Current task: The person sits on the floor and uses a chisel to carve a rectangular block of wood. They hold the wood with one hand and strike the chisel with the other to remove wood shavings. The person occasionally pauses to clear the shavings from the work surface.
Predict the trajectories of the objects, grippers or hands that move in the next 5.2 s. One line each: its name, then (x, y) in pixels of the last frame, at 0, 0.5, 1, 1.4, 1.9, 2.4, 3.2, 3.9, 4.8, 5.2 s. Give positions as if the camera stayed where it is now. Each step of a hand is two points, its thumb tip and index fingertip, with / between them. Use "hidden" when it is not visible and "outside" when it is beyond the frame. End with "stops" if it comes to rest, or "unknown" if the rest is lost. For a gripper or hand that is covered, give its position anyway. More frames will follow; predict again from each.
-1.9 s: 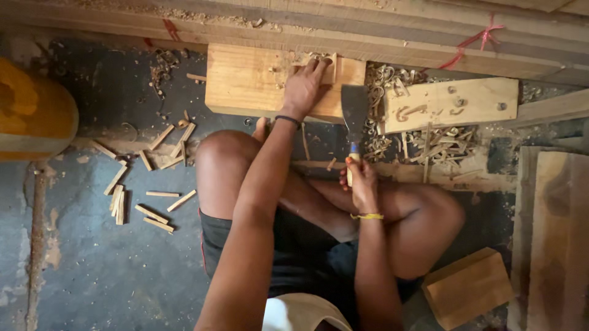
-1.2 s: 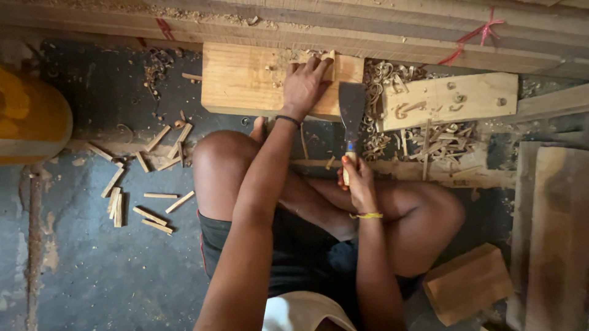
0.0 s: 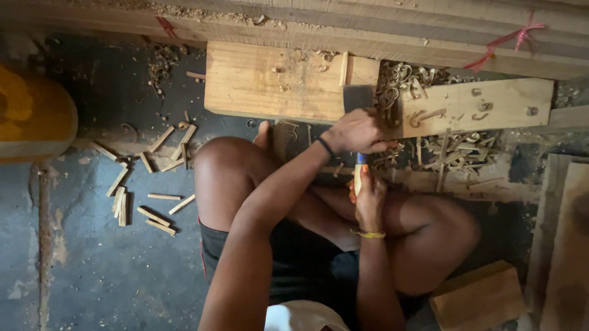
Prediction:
wide-bladed chisel with yellow and blue handle: (361, 147) (356, 148) (354, 146) (355, 136) (355, 122) (361, 148) (357, 148) (355, 146) (354, 139) (353, 116)
left hand: (393, 148)/(376, 140) (383, 141)/(376, 135) (386, 133)/(388, 122) (375, 129)/(380, 131) (387, 101)/(390, 92) (393, 142)/(387, 136) (389, 139)/(388, 132) (388, 132)/(386, 126) (386, 125)/(386, 116) (383, 104)/(367, 100)
right hand: (366, 167)/(355, 175) (360, 166)/(351, 184) (351, 165)/(343, 180) (352, 156)/(343, 170) (356, 145)/(348, 152) (364, 164)/(355, 175) (364, 166)/(351, 175) (362, 164)/(349, 180) (350, 156)/(346, 167) (358, 143)/(347, 156)

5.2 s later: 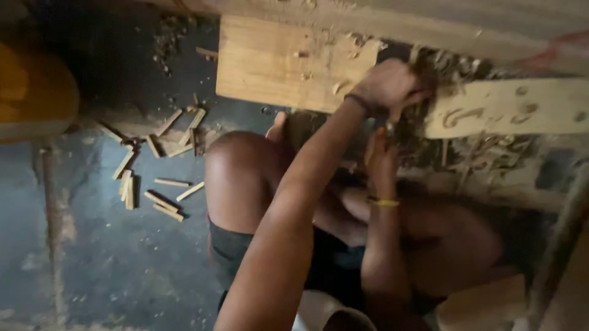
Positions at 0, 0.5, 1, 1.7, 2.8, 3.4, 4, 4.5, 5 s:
wide-bladed chisel with yellow and blue handle: (386, 115) (393, 133) (387, 149) (394, 154) (382, 155) (392, 152) (388, 148) (387, 150) (388, 134)
left hand: (421, 105)/(403, 98) (392, 107)/(392, 85) (375, 98)/(380, 76) (396, 100)/(394, 54) (423, 153)/(420, 135) (433, 140)/(423, 136) (424, 139)/(408, 133) (425, 143)/(413, 134) (431, 131)/(412, 120)
right hand: (388, 145)/(374, 157) (396, 158)/(378, 164) (377, 169)/(373, 179) (391, 176)/(382, 179) (390, 178)/(371, 182) (402, 172)/(385, 190) (388, 175)/(391, 176) (383, 174)/(377, 188) (384, 153)/(372, 177)

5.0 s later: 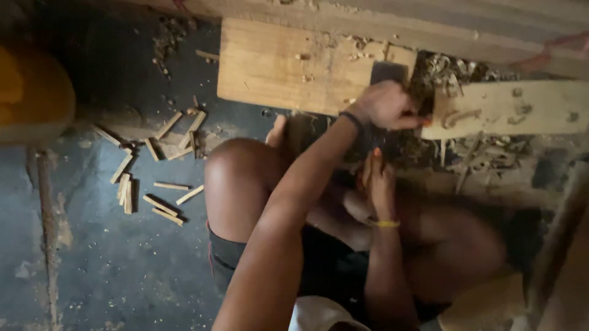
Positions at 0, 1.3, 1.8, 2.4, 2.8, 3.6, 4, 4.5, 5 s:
wide-bladed chisel with yellow and blue handle: (380, 131) (382, 152) (381, 148) (378, 142) (382, 126) (400, 126) (387, 143) (390, 138) (397, 141)
thin wooden stick: (385, 54) (385, 54) (385, 54) (385, 54) (385, 54) (380, 65) (378, 69) (383, 62) (378, 62)
left hand: (423, 127)/(404, 116) (414, 145)/(409, 138) (416, 142)/(415, 133) (412, 129)/(409, 124) (414, 111)/(408, 110) (389, 100)/(389, 69) (379, 97)/(382, 71) (382, 90)/(388, 67) (378, 91)/(384, 51)
right hand: (377, 150)/(365, 175) (389, 170)/(371, 178) (386, 167)/(370, 179) (369, 171)/(373, 170) (371, 158)/(379, 147) (401, 150)/(383, 158) (374, 162)/(371, 171) (379, 161)/(373, 170) (397, 165)/(387, 171)

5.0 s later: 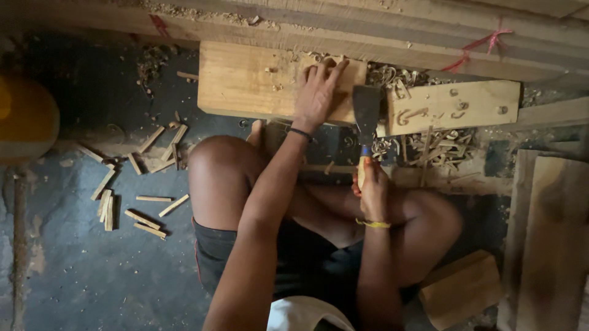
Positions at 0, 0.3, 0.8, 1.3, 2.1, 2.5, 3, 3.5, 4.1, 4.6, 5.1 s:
wide-bladed chisel with yellow and blue handle: (366, 138) (365, 144) (357, 145) (355, 146) (358, 128) (352, 121) (389, 149) (377, 144) (375, 143) (361, 147) (356, 145)
left hand: (344, 94)/(345, 59) (382, 124)/(384, 85) (390, 142)/(377, 135) (386, 135)/(374, 131) (387, 112)/(375, 112) (383, 111)/(385, 98) (336, 95)/(330, 69) (347, 99)/(347, 80) (336, 90)/(335, 62) (392, 140)/(398, 106) (395, 137)/(391, 113)
right hand: (369, 159)/(361, 166) (369, 167)/(358, 174) (365, 166)/(352, 175) (362, 166)/(351, 177) (359, 148)/(361, 161) (357, 139)/(346, 146) (391, 168)/(374, 174) (380, 165)/(367, 172) (378, 166)/(365, 173) (366, 167)/(354, 176) (361, 167)/(350, 176)

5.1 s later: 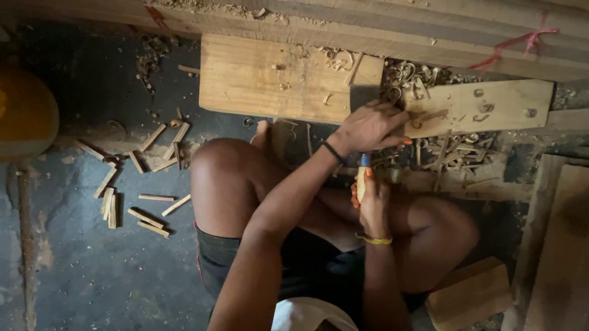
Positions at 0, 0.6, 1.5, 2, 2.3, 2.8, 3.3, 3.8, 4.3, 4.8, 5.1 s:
wide-bladed chisel with yellow and blue handle: (365, 148) (362, 142) (363, 131) (363, 117) (366, 117) (383, 144) (364, 141) (362, 136) (377, 165) (358, 151) (352, 148)
thin wooden stick: (354, 69) (354, 69) (354, 69) (356, 71) (357, 72) (358, 74) (409, 100) (291, 158) (196, 205) (118, 243) (132, 249)
left hand: (408, 142)/(405, 116) (403, 126)/(400, 108) (404, 111)/(403, 99) (390, 107)/(378, 100) (368, 115)/(371, 93) (356, 92)/(343, 76) (386, 109)/(379, 101) (443, 150)/(435, 132) (224, 232)/(221, 232) (114, 230)/(103, 231) (114, 177)/(97, 178)
right hand: (370, 170)/(357, 179) (365, 165)/(354, 178) (365, 153)/(357, 163) (362, 128)/(353, 137) (375, 131)/(356, 141) (385, 165)/(369, 171) (363, 158)/(354, 166) (355, 156)/(352, 161) (361, 180)/(360, 191) (339, 167)/(346, 172) (334, 164)/(340, 168)

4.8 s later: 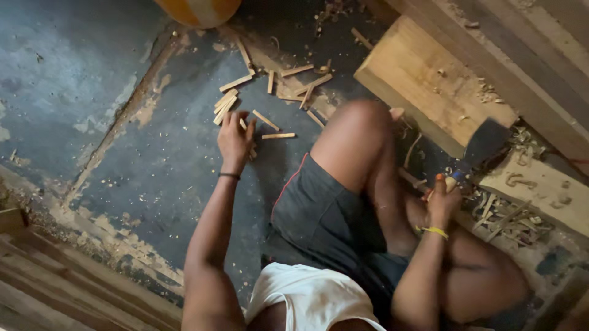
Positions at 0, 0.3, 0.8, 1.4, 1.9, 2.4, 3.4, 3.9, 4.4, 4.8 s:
wide-bladed chisel with yellow and blue handle: (465, 166) (463, 161) (462, 159) (461, 159) (473, 165) (474, 164) (474, 164) (473, 165) (485, 168) (471, 164)
short wooden stick: (271, 82) (271, 82) (269, 78) (416, 83) (495, 92) hidden hidden hidden (482, 84) (502, 89)
left hand: (255, 120)/(247, 116) (269, 83)/(255, 76) (269, 81)/(268, 77) (415, 84)/(430, 78) (494, 107)/(492, 105) (474, 70)/(475, 68) (442, 68)/(426, 69) (488, 99)/(477, 93) (483, 84)/(467, 75) (511, 150)/(511, 131)
right hand: (440, 173)/(440, 181) (439, 167)/(439, 175) (439, 169)/(438, 174) (440, 168)/(434, 179) (456, 175)/(449, 182) (457, 172)/(448, 179) (456, 173)/(449, 176) (455, 176)/(444, 182) (467, 180)/(457, 185) (464, 181)/(445, 185)

